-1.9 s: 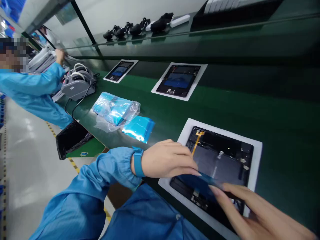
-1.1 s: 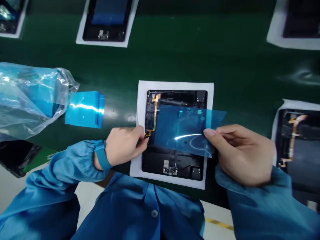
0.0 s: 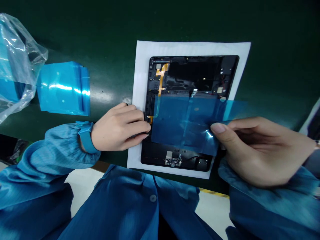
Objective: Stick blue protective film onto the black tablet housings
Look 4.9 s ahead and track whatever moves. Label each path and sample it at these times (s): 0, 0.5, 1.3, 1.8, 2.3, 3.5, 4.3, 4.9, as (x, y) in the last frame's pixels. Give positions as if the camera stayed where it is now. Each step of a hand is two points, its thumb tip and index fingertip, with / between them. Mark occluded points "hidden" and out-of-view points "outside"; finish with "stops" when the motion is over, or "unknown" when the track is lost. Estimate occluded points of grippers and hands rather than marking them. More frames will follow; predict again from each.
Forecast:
blue protective film: (191, 123) (189, 123) (185, 122) (182, 124) (184, 126) (175, 124) stops
left hand: (147, 133)/(145, 130) (146, 133)/(145, 130) (145, 133)/(145, 130) (148, 132)/(156, 121) (175, 127)/(194, 124) (142, 146)/(154, 92) (143, 147)/(153, 91) (141, 146)/(151, 91)
right hand: (208, 126)/(218, 127) (209, 125)/(216, 127) (206, 124)/(212, 126) (204, 129)/(210, 125) (214, 129)/(216, 136) (158, 153)/(161, 119) (167, 153)/(171, 123) (193, 169)/(194, 144)

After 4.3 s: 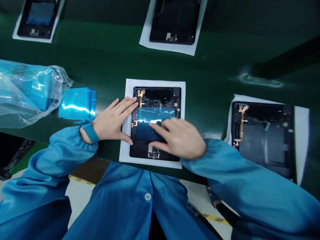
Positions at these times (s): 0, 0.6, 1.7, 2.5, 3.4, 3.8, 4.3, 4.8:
black tablet housing on white sheet: (156, 123) (156, 123) (204, 38) (200, 28) stops
black tablet housing on white sheet: (175, 20) (175, 20) outside (138, 6) (156, 118) stops
blue protective film: (155, 123) (155, 124) (206, 39) (199, 30) stops
blue protective film: hidden hidden hidden hidden (81, 107) (79, 126) (37, 111) (61, 114)
left hand: (133, 142)/(138, 103) (132, 141)/(137, 103) (126, 15)/(119, 12) (117, 13)/(114, 22) (85, 107)/(80, 110) (86, 130)/(82, 134) (19, 104)/(19, 110) (49, 129)/(43, 133)
right hand: (149, 143)/(151, 123) (170, 156)/(169, 137) (240, 44)/(227, 56) (168, 50)/(161, 63) (180, 132)/(185, 125) (81, 153)/(92, 132) (94, 165)/(100, 163) unknown

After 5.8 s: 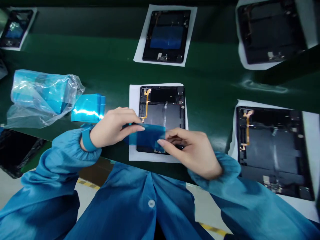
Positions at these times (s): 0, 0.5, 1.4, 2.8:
blue protective film: (147, 137) (166, 120) stops
left hand: (145, 129)/(142, 129) (139, 127)/(140, 128) (141, 134)/(142, 134) (140, 134)/(142, 134)
right hand: (159, 140)/(162, 140) (175, 122)/(181, 124) stops

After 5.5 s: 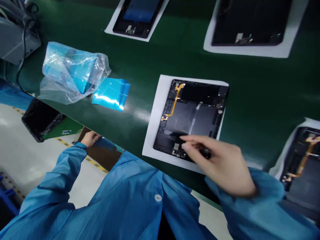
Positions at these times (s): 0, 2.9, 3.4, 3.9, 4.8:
black tablet housing on white sheet: (251, 20) hidden hidden outside outside
blue protective film: hidden (111, 90) (105, 88) (89, 87) (121, 132)
pale teal backing sheet: hidden hidden hidden (107, 94) (121, 131)
left hand: (103, 135)/(101, 134) (112, 95)/(108, 98) (96, 92)/(96, 91) (94, 106)/(92, 109) (124, 148)/(122, 150)

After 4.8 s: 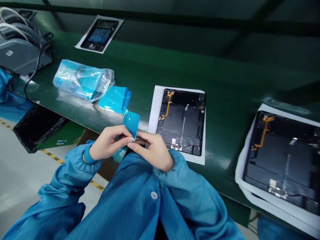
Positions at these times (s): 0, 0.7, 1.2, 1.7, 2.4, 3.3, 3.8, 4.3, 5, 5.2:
blue protective film: (130, 125) (104, 114) (119, 120) (161, 131) (189, 116) (188, 120) stops
pale teal backing sheet: (131, 125) (108, 159) hidden hidden hidden hidden hidden hidden hidden hidden
left hand: (133, 139)/(131, 142) (90, 115)/(87, 118) (112, 127)/(110, 129) (154, 126)/(158, 116) (161, 124)/(161, 126) (160, 129)/(159, 129) stops
right hand: (127, 145)/(123, 136) (111, 155)/(113, 160) (124, 145)/(123, 137) (174, 133)/(167, 126) (198, 115)/(204, 120) (197, 117)/(201, 123) (197, 116)/(202, 123) (198, 119)/(202, 123) stops

